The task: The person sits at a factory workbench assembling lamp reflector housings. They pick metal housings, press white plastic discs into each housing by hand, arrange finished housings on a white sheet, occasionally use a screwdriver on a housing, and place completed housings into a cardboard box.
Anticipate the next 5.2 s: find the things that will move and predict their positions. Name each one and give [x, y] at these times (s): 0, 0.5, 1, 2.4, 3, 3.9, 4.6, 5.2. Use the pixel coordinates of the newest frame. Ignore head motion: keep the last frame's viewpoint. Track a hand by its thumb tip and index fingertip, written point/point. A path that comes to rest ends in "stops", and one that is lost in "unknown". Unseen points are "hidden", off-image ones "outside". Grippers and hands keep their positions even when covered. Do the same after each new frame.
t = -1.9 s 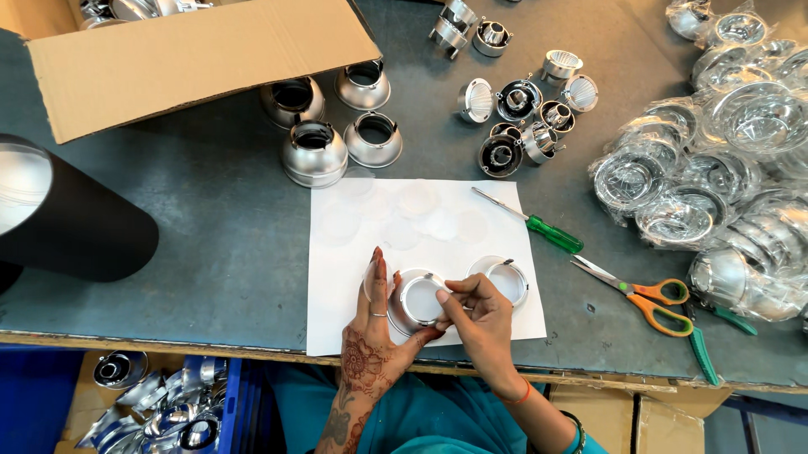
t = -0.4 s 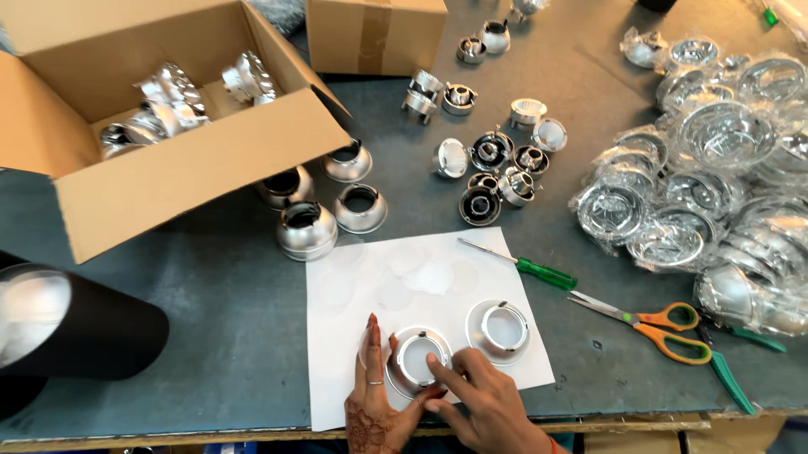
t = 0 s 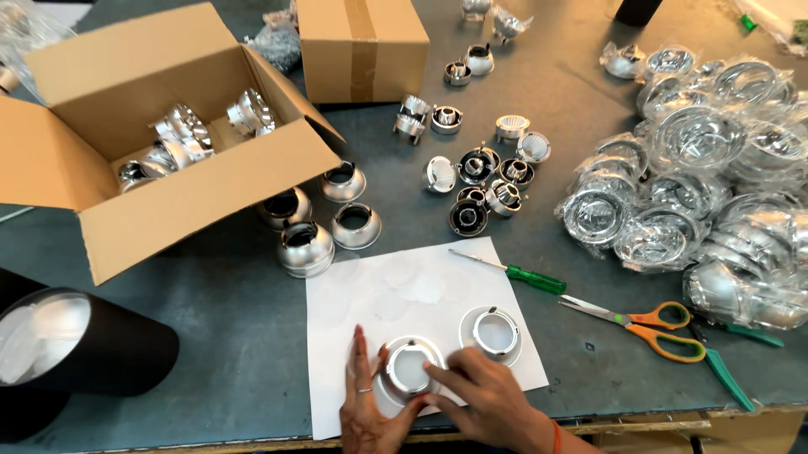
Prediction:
silver reflector housing: [409, 370] [371, 369] stops
silver reflector housing: [491, 334] [480, 337] [481, 338] [461, 365] [467, 360] [450, 348] [441, 353] [441, 353]
silver reflector housing: [304, 246] [304, 246] [304, 246] [304, 246] [304, 246] [304, 246] [311, 232] [422, 409]
translucent white plastic disc: [410, 368] [370, 368] stops
translucent white plastic disc: hidden hidden [518, 355] [467, 363] [469, 367] [437, 348] [395, 340] [395, 340]
left hand: [433, 397]/[351, 327] [336, 418]/[337, 374] [491, 394]/[432, 324] [488, 401]/[444, 331] [481, 403]/[465, 363] [456, 373]/[431, 339] [337, 233]/[273, 202] [418, 394]/[398, 350]
right hand: [433, 399]/[432, 363] [481, 382]/[490, 336] [523, 360]/[516, 343] [480, 365]/[475, 347] [486, 387]/[483, 358] [486, 353]/[488, 334] [486, 324]/[486, 317] [471, 380]/[462, 363]

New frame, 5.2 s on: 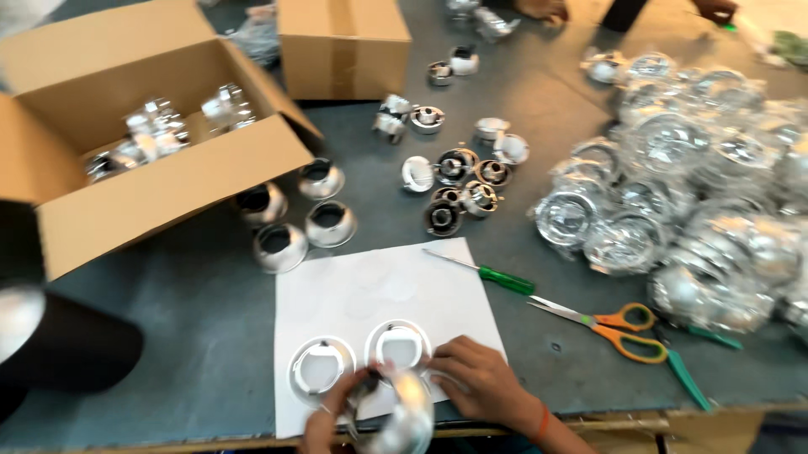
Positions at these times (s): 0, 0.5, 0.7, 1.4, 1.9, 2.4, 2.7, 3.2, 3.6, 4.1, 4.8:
silver reflector housing: [389, 410] [445, 384] [446, 380] [442, 372] [443, 370] [442, 371] [441, 373] [444, 372] [443, 372] [444, 372] [397, 354]
translucent white plastic disc: hidden hidden hidden [482, 311] [444, 366] [442, 367] [442, 369] [446, 369] [444, 370] [445, 369] [398, 350]
left hand: [385, 394]/[368, 350] [459, 401]/[435, 342] [465, 409]/[431, 340] [461, 407]/[418, 337] [464, 408]/[419, 335] [469, 408]/[421, 335] [463, 412]/[420, 337] [457, 409]/[420, 340] [457, 410]/[436, 355] [455, 414]/[443, 371] [413, 381]/[388, 338]
right hand: [437, 381]/[428, 364] [424, 311]/[423, 275] [421, 311]/[424, 272] [481, 311]/[475, 302] [459, 366]/[451, 339] [472, 359]/[460, 344] [472, 372]/[464, 357] [463, 368]/[454, 345] [457, 369]/[450, 349] [469, 397]/[464, 371] [401, 280]/[394, 255]

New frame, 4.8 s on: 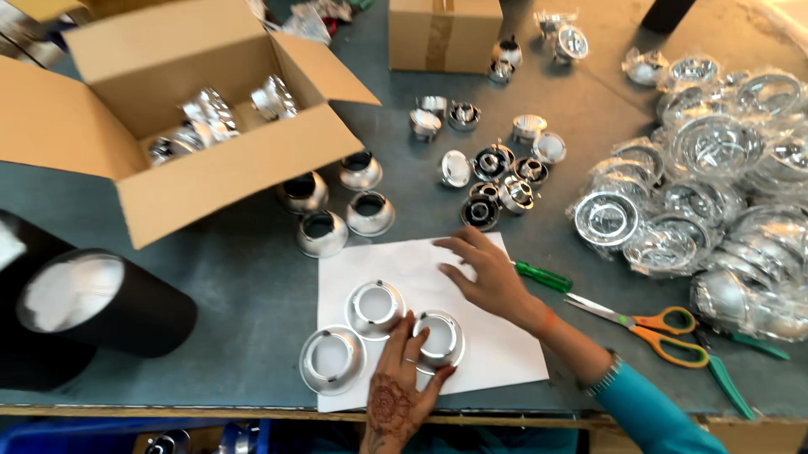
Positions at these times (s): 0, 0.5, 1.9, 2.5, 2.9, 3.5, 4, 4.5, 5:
silver reflector housing: [436, 340] [433, 339] [407, 347] [373, 339] stops
silver reflector housing: [370, 213] [376, 197] [490, 312] [490, 312] [502, 317] [474, 340] stops
translucent white plastic disc: [437, 337] [434, 334] [408, 342] [385, 337] [373, 335] stops
translucent white plastic disc: hidden hidden [316, 277] [514, 272] [530, 309] [484, 334] [469, 334] stops
left hand: [448, 369]/[425, 326] [450, 363]/[421, 322] [421, 371]/[397, 320] [419, 350]/[402, 312] [514, 346]/[479, 276] [490, 385]/[443, 303] [494, 387]/[448, 306] [486, 386]/[465, 346] [482, 379]/[461, 344]
right hand: [442, 269]/[436, 244] [389, 226]/[397, 211] [323, 287]/[323, 260] [521, 270]/[520, 251] [533, 318]/[534, 298] [490, 349]/[484, 323] [480, 348]/[477, 327] [480, 352]/[484, 338] [471, 326]/[485, 327]

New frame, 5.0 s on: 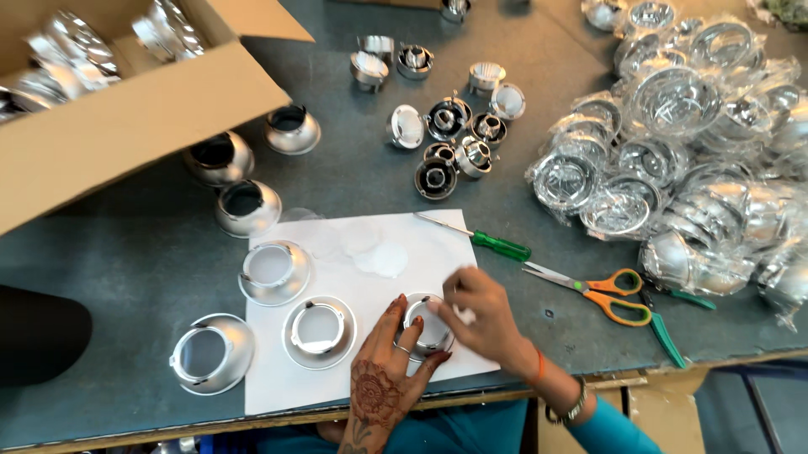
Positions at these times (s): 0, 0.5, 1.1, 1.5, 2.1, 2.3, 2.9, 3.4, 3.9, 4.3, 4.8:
silver reflector housing: [427, 325] [386, 292] stops
silver reflector housing: [247, 207] [247, 207] [252, 195] [295, 226] [441, 341] [433, 332] [437, 340] [439, 345] stops
translucent white plastic disc: [428, 324] [386, 287] stops
translucent white plastic disc: hidden [366, 218] [376, 210] [382, 205] [375, 213] [385, 199] [466, 255] [467, 330] [443, 343] stops
left hand: [440, 354]/[417, 320] [371, 313]/[346, 283] [278, 197]/[228, 166] [316, 259]/[264, 220] [458, 366]/[418, 310] [454, 358]/[407, 296] [458, 367]/[422, 301] [459, 375]/[416, 303] [461, 378]/[419, 304] stops
right hand: [428, 303]/[442, 302] [360, 233]/[370, 205] [440, 301]/[431, 294] [388, 200]/[389, 204] [390, 206]/[386, 202] [398, 192]/[393, 188] [477, 270]/[470, 251] [476, 332]/[475, 307] [448, 341]/[440, 318] stops

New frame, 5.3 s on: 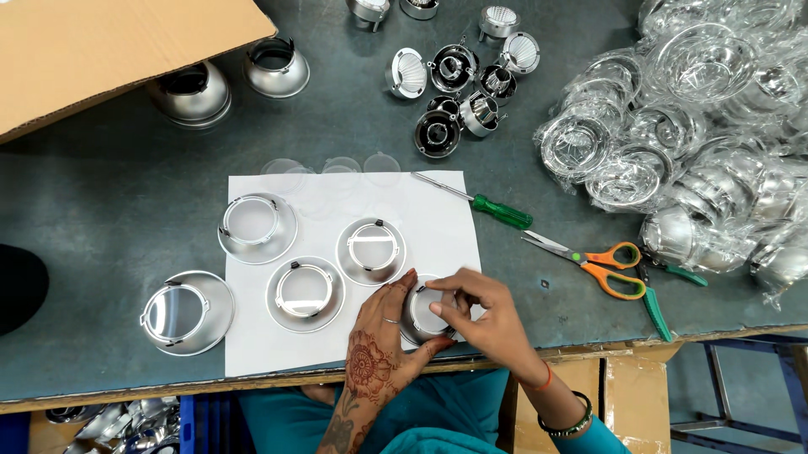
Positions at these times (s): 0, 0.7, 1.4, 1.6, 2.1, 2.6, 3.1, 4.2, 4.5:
silver reflector housing: [428, 311] [432, 314] [432, 309] [431, 309] [430, 290] [440, 228] [440, 210] [445, 222] [445, 222]
silver reflector housing: [189, 92] [189, 92] [189, 92] [189, 92] [189, 92] [199, 79] [213, 90] [418, 296] [415, 291]
translucent white plastic disc: [432, 309] [435, 312] [434, 305] [433, 306] [433, 289] [446, 224] [446, 206] [452, 219] [452, 219]
left hand: [450, 345]/[411, 273] [445, 348]/[424, 289] [443, 344]/[430, 304] [446, 340]/[430, 303] [406, 310]/[403, 281] [226, 91]/[176, 43] [234, 103]/[197, 92] [424, 325]/[413, 291] [424, 316]/[410, 289]
right hand: [436, 309]/[430, 288] [433, 312]/[434, 288] [447, 329]/[447, 306] [447, 311]/[445, 298] [432, 322]/[443, 304] [445, 257]/[449, 242] [437, 264]/[436, 255] [444, 263]/[440, 251] [323, 156]/[318, 134]

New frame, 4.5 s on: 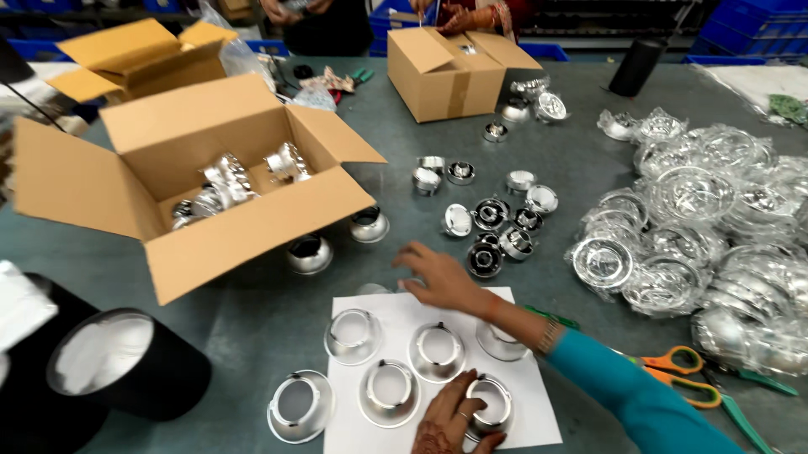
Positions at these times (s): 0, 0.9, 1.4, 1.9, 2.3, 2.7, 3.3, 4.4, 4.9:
translucent white plastic disc: hidden [414, 284] [425, 280] [502, 370] [500, 397] [490, 408] stops
left hand: [497, 436]/[479, 405] [496, 436]/[479, 402] [490, 435]/[472, 387] [495, 438]/[470, 377] [504, 449]/[463, 373] [506, 451]/[465, 372] outside/[466, 374] outside/[484, 405] [494, 453]/[484, 406]
right hand: [403, 284]/[399, 269] [417, 304]/[410, 282] [430, 291]/[421, 272] [510, 370]/[499, 356] [513, 407]/[501, 373] [498, 413]/[485, 384] [497, 415]/[482, 387] [501, 417]/[498, 396] [498, 421]/[498, 410]

